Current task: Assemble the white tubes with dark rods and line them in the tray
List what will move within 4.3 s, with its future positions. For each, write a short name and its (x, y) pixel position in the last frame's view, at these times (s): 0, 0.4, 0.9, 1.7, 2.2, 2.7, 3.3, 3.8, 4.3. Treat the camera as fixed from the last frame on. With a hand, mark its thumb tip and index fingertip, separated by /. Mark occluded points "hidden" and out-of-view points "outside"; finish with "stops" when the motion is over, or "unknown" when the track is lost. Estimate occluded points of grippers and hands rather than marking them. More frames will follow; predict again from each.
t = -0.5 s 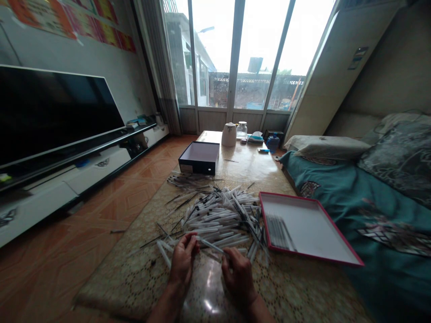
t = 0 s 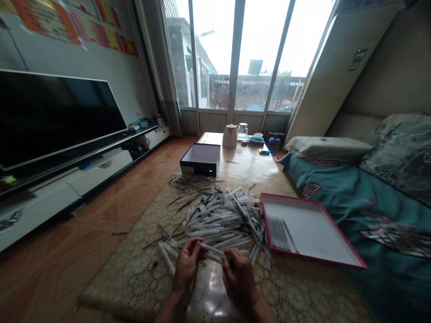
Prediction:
white pen tube: (213, 249) (220, 254) (220, 256) (224, 255) (223, 259) (227, 250) (294, 226) (289, 234) (289, 234)
clear pen cap: (201, 245) (208, 254) (208, 257) hidden hidden hidden hidden hidden hidden
left hand: (202, 241)/(202, 241) (212, 249)/(211, 254) (211, 255)/(213, 257) (216, 253)/(218, 259) (214, 263)/(215, 270) (217, 254)/(222, 250) (217, 243)/(220, 242) (215, 245)/(220, 245) (207, 243)/(211, 239)
right hand: (226, 258)/(222, 258) (232, 257)/(234, 263) (229, 257)/(229, 265) (235, 259)/(236, 261) (233, 263)/(236, 265) (237, 253)/(240, 262) (299, 230)/(297, 233) (292, 232)/(292, 234) (255, 233)/(252, 234)

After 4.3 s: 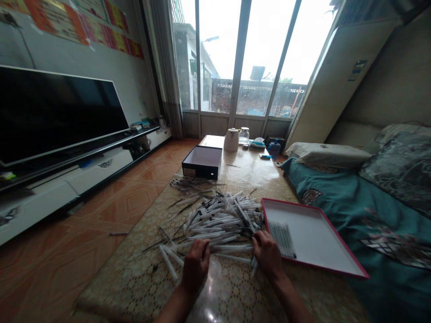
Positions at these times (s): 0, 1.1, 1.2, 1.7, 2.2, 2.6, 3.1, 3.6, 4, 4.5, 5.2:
white pen tube: hidden hidden hidden (213, 251) (215, 249) (219, 247) (212, 256) (203, 256) stops
thin dark rod: hidden (249, 221) (252, 224) (239, 233) (244, 235) (247, 241) (244, 247) hidden hidden hidden hidden
left hand: (208, 247)/(213, 243) (205, 242)/(208, 237) (205, 243)/(208, 236) (209, 247)/(214, 240) (210, 250)/(217, 241) (217, 253)/(224, 244) (219, 254)/(219, 251) (209, 253)/(210, 251) stops
right hand: (257, 238)/(253, 240) (253, 229)/(248, 230) (255, 230)/(251, 229) (236, 234)/(236, 235) (232, 239)/(233, 239) (237, 244)/(236, 243) (236, 250)/(235, 250) (243, 250)/(241, 252) (245, 242)/(242, 246) (226, 222)/(222, 222) (216, 213)/(213, 215)

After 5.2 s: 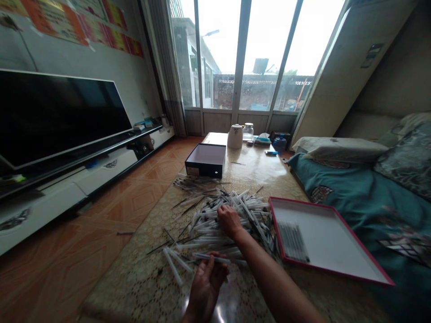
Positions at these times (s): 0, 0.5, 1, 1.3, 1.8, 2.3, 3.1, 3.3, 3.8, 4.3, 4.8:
white pen tube: (212, 257) (211, 258) (214, 260) (215, 261) (216, 261) (217, 262) (217, 261) (217, 261) (218, 262) (222, 259) (234, 247)
small pen tip: (220, 207) (239, 261) (234, 265) (235, 266) (236, 267) (237, 267) (236, 266) (236, 266) (236, 268) hidden hidden
left hand: (216, 257)/(214, 256) (218, 258)/(216, 255) (222, 261)/(221, 257) (223, 262)/(223, 259) (222, 262)/(222, 259) (224, 263)/(223, 260) (224, 263)/(223, 260) (222, 263)/(222, 259) (222, 263)/(223, 260) (236, 268)/(235, 264) (186, 230)/(193, 224)
right hand: (222, 213)/(219, 215) (242, 258)/(241, 257) (237, 268)/(235, 264) (239, 265)/(236, 268) (239, 267)/(236, 272) (242, 265)/(238, 277) (242, 266)/(237, 277) (239, 268)/(235, 274) (240, 267)/(237, 279) (239, 271)/(231, 256) (245, 263)/(238, 257)

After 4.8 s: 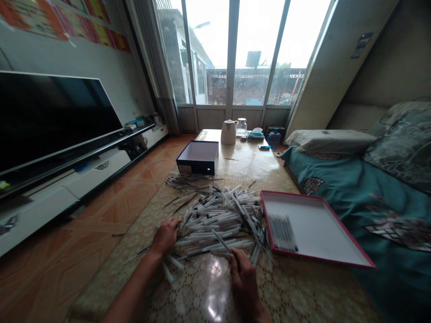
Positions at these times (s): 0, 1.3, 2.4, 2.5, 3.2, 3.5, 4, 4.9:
white pen tube: (223, 242) (223, 245) (220, 253) (221, 253) (227, 262) (227, 260) (227, 263) (234, 269)
clear pen cap: hidden (180, 222) (207, 248) (209, 248) (216, 261) (216, 260) hidden hidden
left hand: (177, 228)/(184, 222) (183, 220)/(183, 217) (212, 248)/(209, 242) (213, 249)/(211, 245) (220, 260)/(219, 267) (219, 256)/(216, 263) (216, 265)/(216, 270) (220, 269)/(224, 279)
right hand: (233, 257)/(227, 251) (232, 263)/(228, 253) (234, 260)/(230, 258) (234, 260)/(231, 259) (237, 265)/(241, 267) (237, 264)/(240, 266) (236, 266)/(241, 270) (240, 270)/(249, 285)

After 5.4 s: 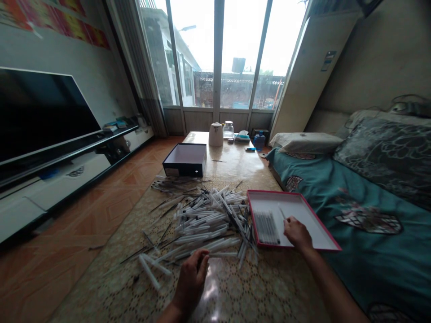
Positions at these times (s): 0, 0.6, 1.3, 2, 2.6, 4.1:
white pen tube: (284, 217) (274, 224) (278, 229) stops
white pen tube: (223, 254) (223, 254) (222, 255) (204, 252) (196, 250) (191, 252)
thin dark rod: hidden hidden hidden hidden (240, 227) (216, 255)
left hand: (209, 257)/(211, 257) (209, 258)/(212, 259) (209, 258)/(212, 259) (213, 252)/(212, 249) (203, 250)/(203, 249) (198, 252)/(197, 251)
right hand: (285, 221)/(284, 225) (275, 214)/(267, 207) (242, 238)/(238, 242) (222, 255)/(217, 256) (242, 230)/(240, 231) (230, 256)/(225, 259)

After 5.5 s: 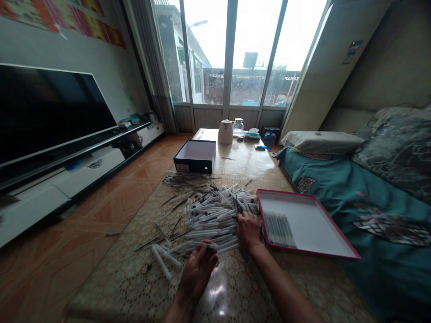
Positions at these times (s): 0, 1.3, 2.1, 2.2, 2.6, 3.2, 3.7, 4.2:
small pen tip: hidden (241, 228) (224, 251) stops
left hand: (206, 247)/(207, 243) (208, 246)/(208, 243) (213, 248)/(212, 245) stops
right hand: (241, 222)/(239, 223) (241, 230)/(241, 230) (228, 252)/(227, 249) (228, 252)/(228, 249) (227, 252)/(226, 250) (228, 251)/(226, 259) stops

